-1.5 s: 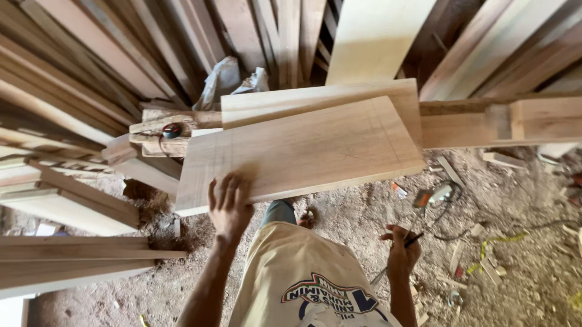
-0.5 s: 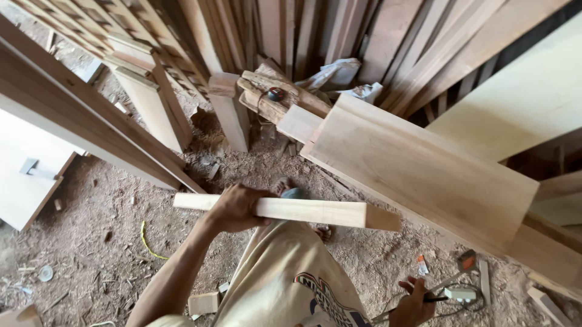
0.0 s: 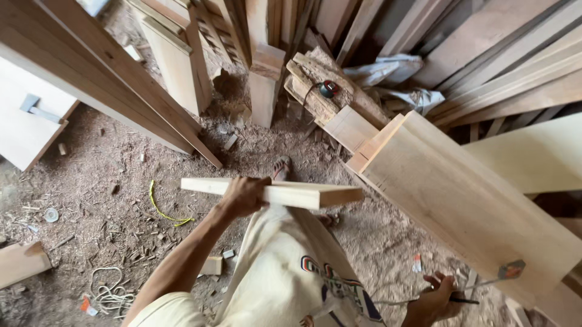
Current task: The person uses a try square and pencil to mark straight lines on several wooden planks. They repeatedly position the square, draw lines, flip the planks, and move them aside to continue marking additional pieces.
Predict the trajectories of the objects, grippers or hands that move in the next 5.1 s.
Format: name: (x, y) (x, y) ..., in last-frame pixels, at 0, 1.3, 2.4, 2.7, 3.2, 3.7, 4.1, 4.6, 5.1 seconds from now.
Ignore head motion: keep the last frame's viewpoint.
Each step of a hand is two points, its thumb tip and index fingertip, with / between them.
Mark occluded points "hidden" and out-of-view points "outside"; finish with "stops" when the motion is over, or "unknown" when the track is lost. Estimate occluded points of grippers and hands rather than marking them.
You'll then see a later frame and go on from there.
pale wooden plank: (273, 193) (247, 113) (284, 127) stops
metal try square with orange handle: (477, 283) (433, 287) (400, 259) (418, 209) (418, 170) (414, 168) (416, 168) (420, 170) (415, 177)
black pencil: (459, 300) (428, 308) (470, 273) (483, 262) (474, 229) (473, 222) (474, 222) (441, 189) (463, 121)
left hand: (270, 197)/(270, 187) (240, 110)/(242, 92) (376, 246)/(371, 245) (384, 230)/(385, 226) (401, 204)/(400, 202) (397, 202)/(399, 201) (398, 202)/(400, 202) (404, 204)/(404, 202) (405, 206)/(401, 207)
right hand: (454, 279)/(447, 280) (415, 286)/(413, 290) (413, 279)/(426, 270) (471, 254)/(484, 245) (477, 224)/(462, 226) (468, 214)/(458, 216) (467, 215)/(458, 217) (425, 189)/(419, 191) (447, 124)/(450, 128)

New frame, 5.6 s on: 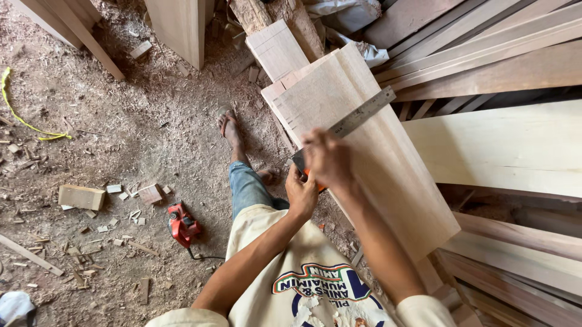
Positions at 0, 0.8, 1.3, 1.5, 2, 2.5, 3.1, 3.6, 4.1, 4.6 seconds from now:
metal try square with orange handle: (346, 125) (332, 117) (327, 118) (332, 116) (320, 116) (321, 119) (350, 114) (388, 207) (405, 231) (409, 232)
black pencil: (381, 103) (367, 139) (347, 132) (314, 121) (379, 66) (379, 117) (380, 172) (367, 247) (371, 255) (374, 255)
left hand: (315, 167)/(310, 161) (308, 148)/(308, 147) (305, 149)/(305, 147) (305, 151)/(303, 146) (297, 148)/(296, 148) (303, 145)/(301, 147) (334, 154)/(328, 152) (359, 246)/(369, 242) (366, 254)/(391, 251) (369, 254)/(391, 250)
right hand: (305, 140)/(308, 137) (364, 132)/(349, 136) (333, 126)/(325, 129) (299, 126)/(299, 132) (365, 66)/(367, 70) (344, 88)/(339, 92) (375, 169)/(367, 164) (364, 240)/(355, 238) (372, 247)/(364, 244) (376, 246)/(369, 243)

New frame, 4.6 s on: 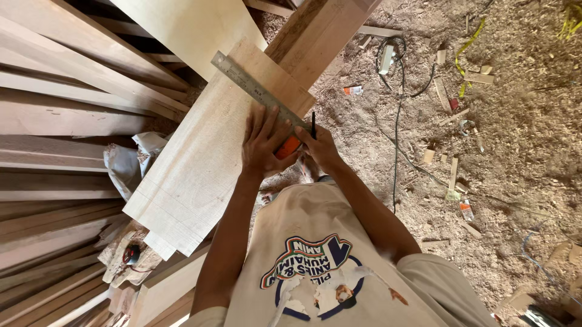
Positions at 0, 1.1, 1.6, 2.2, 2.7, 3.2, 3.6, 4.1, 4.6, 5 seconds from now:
metal try square with orange handle: (266, 98) (265, 97) (261, 103) (267, 108) (262, 108) (260, 108) (259, 106) (249, 108) (186, 211) (180, 234)
black pencil: (314, 125) (313, 124) (326, 98) (232, 61) (305, 135) (214, 31) (310, 123) (294, 139) (248, 125) (236, 147)
left hand: (299, 152)/(290, 123) (301, 153)/(288, 117) (295, 158)/(279, 115) (293, 163)/(271, 119) (291, 160)/(272, 118) (292, 161)/(271, 119) (289, 162)/(269, 119) (280, 159)/(260, 140) (216, 223)/(218, 236) (216, 235)/(221, 246)
right hand: (298, 130)/(298, 136) (298, 127)/(298, 134) (314, 97)/(312, 103) (221, 61)/(222, 54) (294, 134)/(296, 133) (202, 39)/(209, 43) (301, 124)/(304, 125) (281, 143)/(287, 141) (235, 130)/(239, 133) (228, 153)/(229, 149)

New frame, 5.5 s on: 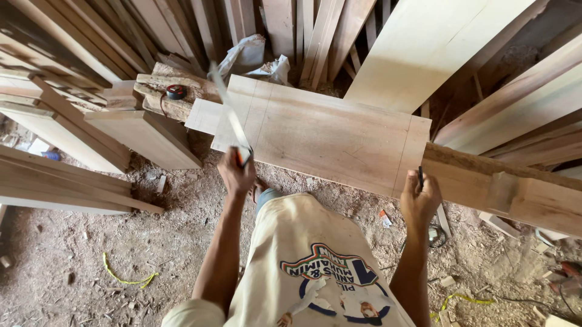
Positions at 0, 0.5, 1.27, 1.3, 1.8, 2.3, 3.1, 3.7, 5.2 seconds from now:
wooden plank with a knot: (320, 136) (325, 135) (325, 155) (330, 153) (330, 126) (330, 169) (332, 149) stops
metal try square with orange handle: (233, 123) (211, 126) (166, 119) (168, 113) (224, 71) (245, 100) (387, 174) (398, 175) (395, 179)
black pencil: (420, 177) (416, 177) (463, 212) (466, 205) (447, 129) (430, 195) (448, 230) (417, 183) (425, 171)
left hand: (248, 146)/(244, 155) (222, 139)/(220, 151) (184, 120)/(183, 114) (186, 111)/(185, 103) (234, 72)/(234, 75) (253, 107)/(251, 111) (386, 148)/(377, 134) (398, 157)/(397, 140) (392, 183)/(395, 141)
right hand: (414, 175)/(413, 176) (410, 174)/(417, 179) (444, 194)/(439, 205) (447, 187)/(440, 201) (434, 128)/(438, 130) (425, 189)/(432, 190) (442, 220)/(442, 221) (415, 179)/(414, 181) (425, 169)/(422, 167)

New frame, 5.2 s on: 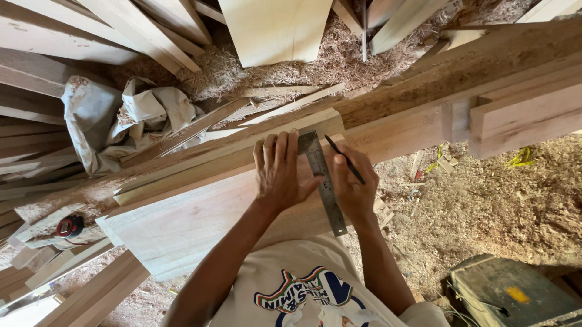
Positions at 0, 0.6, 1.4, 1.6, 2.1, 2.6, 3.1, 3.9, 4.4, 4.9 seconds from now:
metal try square with orange handle: (321, 177) (325, 171) (313, 179) (256, 160) (133, 244) (174, 217) (182, 210) (183, 206) (189, 204) (187, 203)
black pencil: (345, 159) (364, 242) (353, 153) (279, 200) (188, 192) (207, 154) (215, 153) (217, 149) (222, 146) (218, 138)
left hand: (322, 179)/(292, 132) (330, 191)/(296, 130) (280, 160)/(267, 134) (231, 175)/(212, 171) (182, 225)/(154, 205) (196, 193)/(183, 184) (210, 178)/(189, 159) (212, 174)/(192, 154) (213, 172)/(192, 150) (202, 170)/(174, 147)
right hand: (342, 160)/(339, 151) (359, 237)/(357, 233) (341, 148)/(335, 155) (268, 190)/(268, 189) (182, 200)/(181, 186) (196, 164)/(193, 159) (221, 159)/(193, 150) (223, 158)/(191, 148) (225, 151)/(197, 146) (223, 146)/(202, 143)

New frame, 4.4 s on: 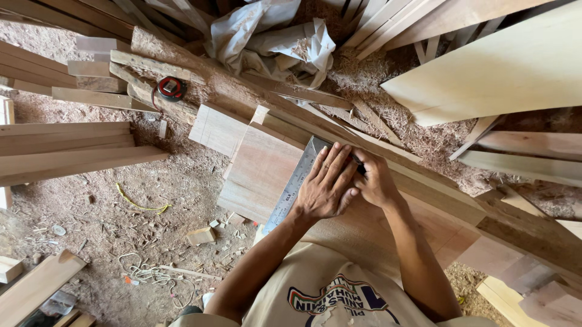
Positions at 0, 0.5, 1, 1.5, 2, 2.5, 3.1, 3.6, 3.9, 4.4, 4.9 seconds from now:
metal try square with orange handle: (296, 180) (294, 178) (294, 172) (304, 171) (304, 168) (312, 159) (303, 183) (319, 178) (329, 186) (327, 184) (326, 166)
black pencil: (359, 166) (361, 157) (371, 150) (374, 186) (245, 210) (302, 187) (395, 148) (350, 237) (349, 234) (349, 234) (354, 227)
left hand: (358, 188)/(354, 157) (358, 184)/(354, 147) (360, 184)/(357, 146) (368, 191)/(368, 153) (362, 203)/(366, 155) (365, 202)/(363, 161) (369, 203)/(364, 165) (389, 178)/(382, 167) (402, 188)/(396, 183) (398, 185)/(393, 186) (402, 175)/(391, 172)
right hand: (353, 169)/(344, 148) (355, 164)/(346, 148) (353, 156)/(351, 145) (364, 178)/(365, 181) (233, 213)/(243, 211) (255, 206)/(248, 204) (379, 136)/(383, 147) (352, 227)/(359, 236) (353, 223)/(362, 223) (353, 222)/(362, 225) (362, 211)/(366, 221)

